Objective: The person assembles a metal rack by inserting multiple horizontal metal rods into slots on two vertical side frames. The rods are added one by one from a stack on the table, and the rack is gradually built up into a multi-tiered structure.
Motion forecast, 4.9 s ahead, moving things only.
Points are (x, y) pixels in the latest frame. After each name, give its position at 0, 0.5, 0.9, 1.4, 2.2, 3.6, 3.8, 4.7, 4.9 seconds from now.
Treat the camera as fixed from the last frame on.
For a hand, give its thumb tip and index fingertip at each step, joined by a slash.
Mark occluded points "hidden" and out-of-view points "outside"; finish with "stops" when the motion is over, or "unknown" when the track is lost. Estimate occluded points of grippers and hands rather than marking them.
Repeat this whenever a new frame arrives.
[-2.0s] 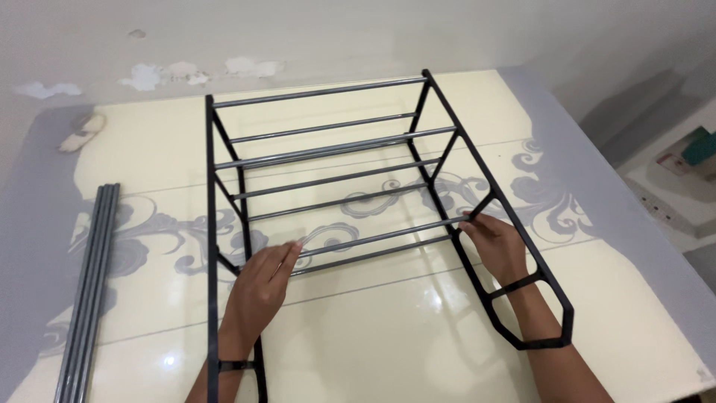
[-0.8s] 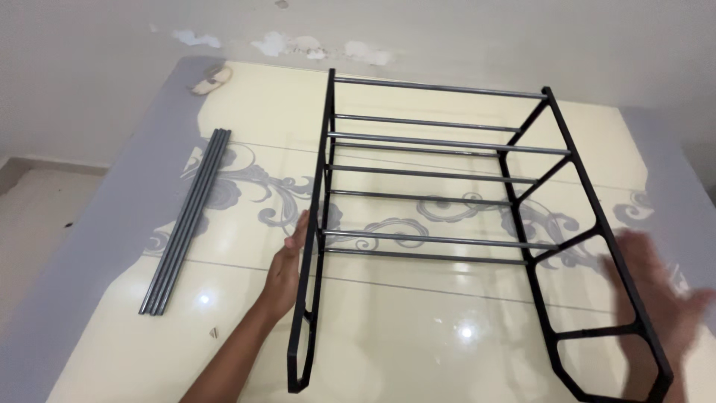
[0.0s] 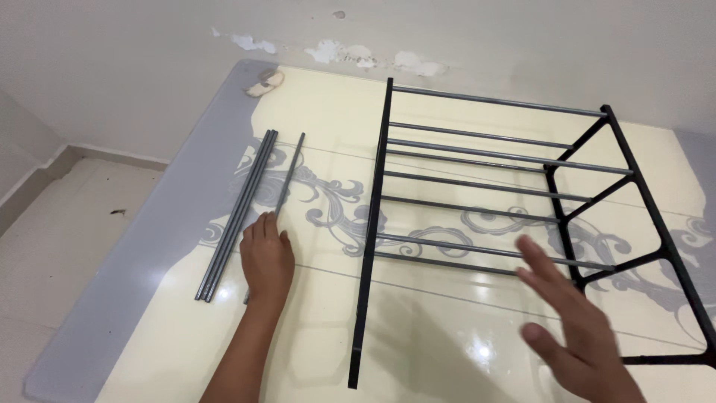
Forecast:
grey metal rod: (277, 210) (291, 178) (444, 235) (491, 232) (498, 229) (501, 224) (501, 224) (501, 234) (498, 235)
left hand: (284, 237)/(273, 217) (281, 220)/(281, 207) (378, 247)/(394, 231) (338, 188)/(336, 178) (364, 202)/(363, 188) (366, 195)/(356, 170) (382, 208)/(367, 166) (391, 217)/(390, 200) (394, 226)/(389, 209)
right hand: (521, 326)/(520, 269) (482, 266)/(493, 221) (432, 257)/(432, 231) (471, 228)/(486, 233) (472, 224)/(488, 230) outside (713, 283)/(712, 257) (674, 266)/(676, 238) (674, 265)/(677, 238)

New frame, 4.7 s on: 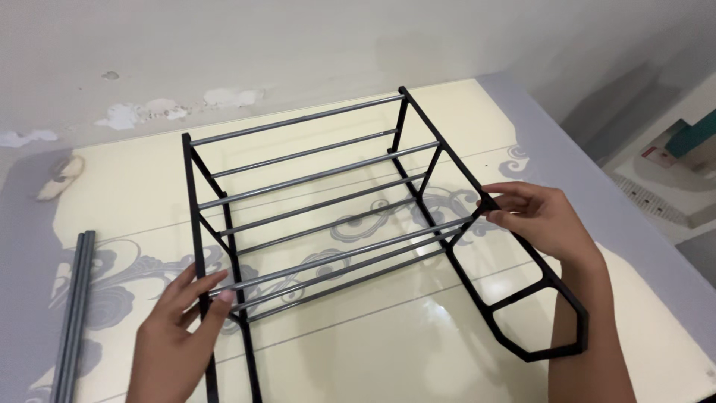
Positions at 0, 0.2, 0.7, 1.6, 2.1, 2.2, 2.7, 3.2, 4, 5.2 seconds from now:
grey metal rod: (351, 253) (350, 254) (351, 255) (347, 251) (347, 248) (347, 248) (346, 249) (343, 251) (332, 250) (332, 250)
left hand: (231, 292)/(225, 271) (241, 298)/(232, 278) (226, 293)/(227, 282) (225, 292)/(224, 282) (222, 292)/(222, 283) (221, 292)/(222, 283) (222, 292)/(221, 281) (223, 292)/(218, 275) (181, 277)/(182, 250) (194, 287)/(214, 270)
right hand: (493, 214)/(486, 189) (492, 213)/(487, 189) (494, 217)/(490, 192) (493, 215)/(486, 190) (492, 215)/(483, 191) (492, 215)/(483, 190) (489, 217)/(483, 191) (491, 204)/(482, 193) (518, 182)/(460, 175) (456, 205)/(432, 205)

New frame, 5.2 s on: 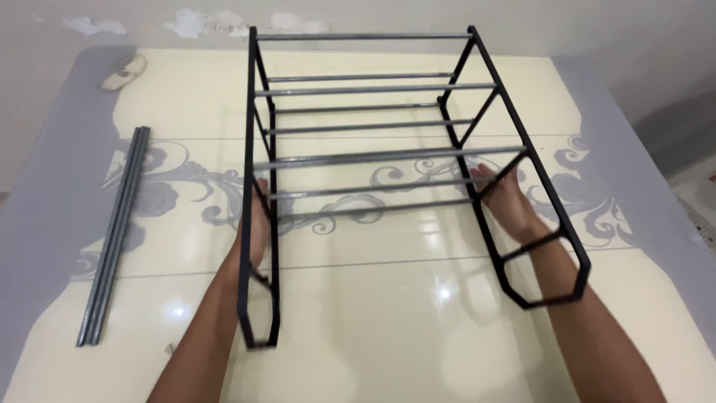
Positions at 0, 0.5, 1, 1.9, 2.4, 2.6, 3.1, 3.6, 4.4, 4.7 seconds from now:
grey metal rod: (124, 229) (124, 229) (124, 229) (133, 187) (318, 279) (312, 272) (369, 238) (401, 247) stops
left hand: (249, 186)/(265, 181) (174, 220)/(139, 205) (180, 247)/(153, 233) (122, 252)/(114, 231) (246, 304)/(250, 297) (252, 304)/(258, 300) (246, 265)/(238, 245) (272, 286)/(276, 278) (270, 268)/(272, 263) (269, 267)/(272, 262)
right hand: (511, 164)/(483, 165) (562, 201)/(551, 175) (354, 256)/(336, 237) (373, 247)/(355, 231) (321, 286)/(308, 273) (334, 265)/(334, 250) (379, 240)/(396, 242) (400, 247)/(399, 252) stops

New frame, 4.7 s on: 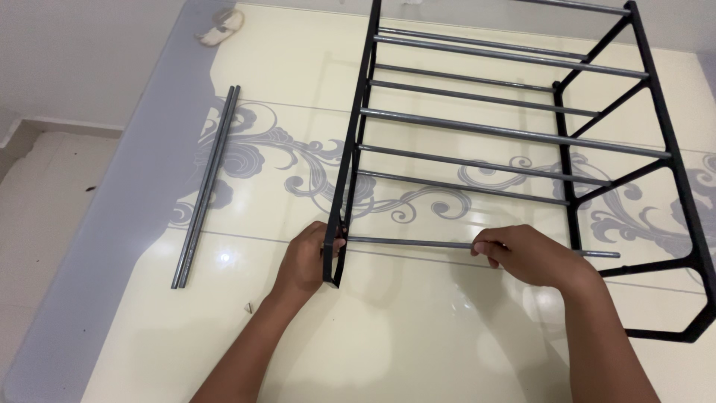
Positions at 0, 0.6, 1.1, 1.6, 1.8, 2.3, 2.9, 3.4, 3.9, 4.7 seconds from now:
black-framed metal rack: (494, 146) (495, 147) (498, 142) (533, 126) (533, 126) (565, 123) (562, 120) (561, 123) (557, 126) (496, 137)
grey metal rod: (481, 246) (469, 254) (465, 252) (487, 241) (487, 241) (494, 233) (493, 233) (486, 238) (484, 238) (491, 243)
left hand: (340, 242)/(343, 237) (340, 241)/(340, 234) (340, 238)/(335, 231) (305, 255)/(310, 254) (401, 313)/(410, 304) (446, 240)/(452, 231) (445, 238)/(452, 232) (443, 238)/(450, 233) (446, 238)/(453, 233) (318, 229)/(319, 219)
right hand: (479, 247)/(478, 257) (463, 260)/(472, 258) (462, 255)/(460, 248) outside (704, 282)/(652, 259) (683, 303)/(703, 248) (665, 303)/(685, 245) (667, 310)/(680, 249) (678, 319)/(677, 251) (613, 275)/(605, 267)

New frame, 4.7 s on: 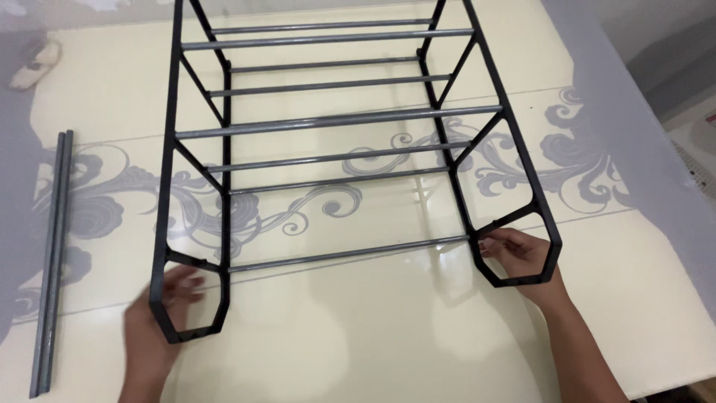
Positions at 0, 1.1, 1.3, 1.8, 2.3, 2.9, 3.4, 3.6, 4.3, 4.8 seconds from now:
black-framed metal rack: (341, 140) (347, 122) (342, 126) (331, 150) stops
grey metal rod: (58, 257) (58, 257) (58, 257) (58, 257) (131, 258) (251, 217) (361, 235) (364, 225) (362, 220) (374, 228)
left hand: (184, 283)/(186, 270) (236, 284)/(244, 261) (228, 285)/(237, 261) (118, 290)/(50, 286) (124, 296)/(106, 277) (144, 327)/(131, 316) (202, 325)/(196, 328) (181, 294)/(169, 280) (238, 275)/(239, 258) (237, 272)/(239, 258)
right hand: (490, 242)/(484, 235) (558, 230)/(505, 199) (563, 235)/(511, 202) (576, 317)/(600, 298) (457, 321)/(482, 328) (295, 303)/(278, 310) (316, 267)/(309, 250) (321, 256)/(319, 241) (317, 246)/(315, 237) (308, 255)/(312, 247)

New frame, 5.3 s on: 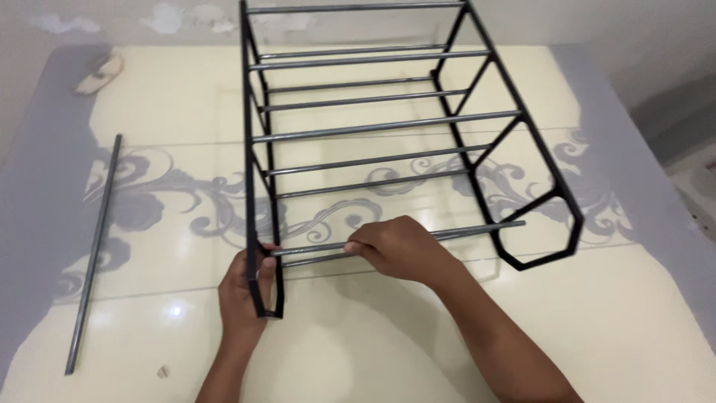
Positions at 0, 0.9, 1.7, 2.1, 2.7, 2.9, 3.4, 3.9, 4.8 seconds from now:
grey metal rod: (397, 238) (401, 232) (404, 226) (404, 223) (403, 226) (404, 225) (392, 228) (390, 244) (390, 244)
grey metal rod: (95, 251) (95, 251) (95, 251) (95, 251) (95, 251) (95, 251) (95, 251) (95, 251) (221, 235)
left hand: (273, 258)/(274, 252) (294, 242)/(297, 240) (291, 243)/(296, 241) (291, 244)/(295, 241) (291, 247)/(296, 244) (292, 248)/(296, 243) (285, 243)/(288, 233) (137, 262)/(95, 249) (216, 261)/(211, 255)
right hand: (347, 250)/(354, 248) (561, 221)/(588, 195) (584, 213)/(549, 187) (574, 215)/(544, 190) (565, 219)/(543, 192) (563, 219)/(539, 192) (532, 231)/(528, 197) (551, 294)/(603, 305) (473, 282)/(531, 286)

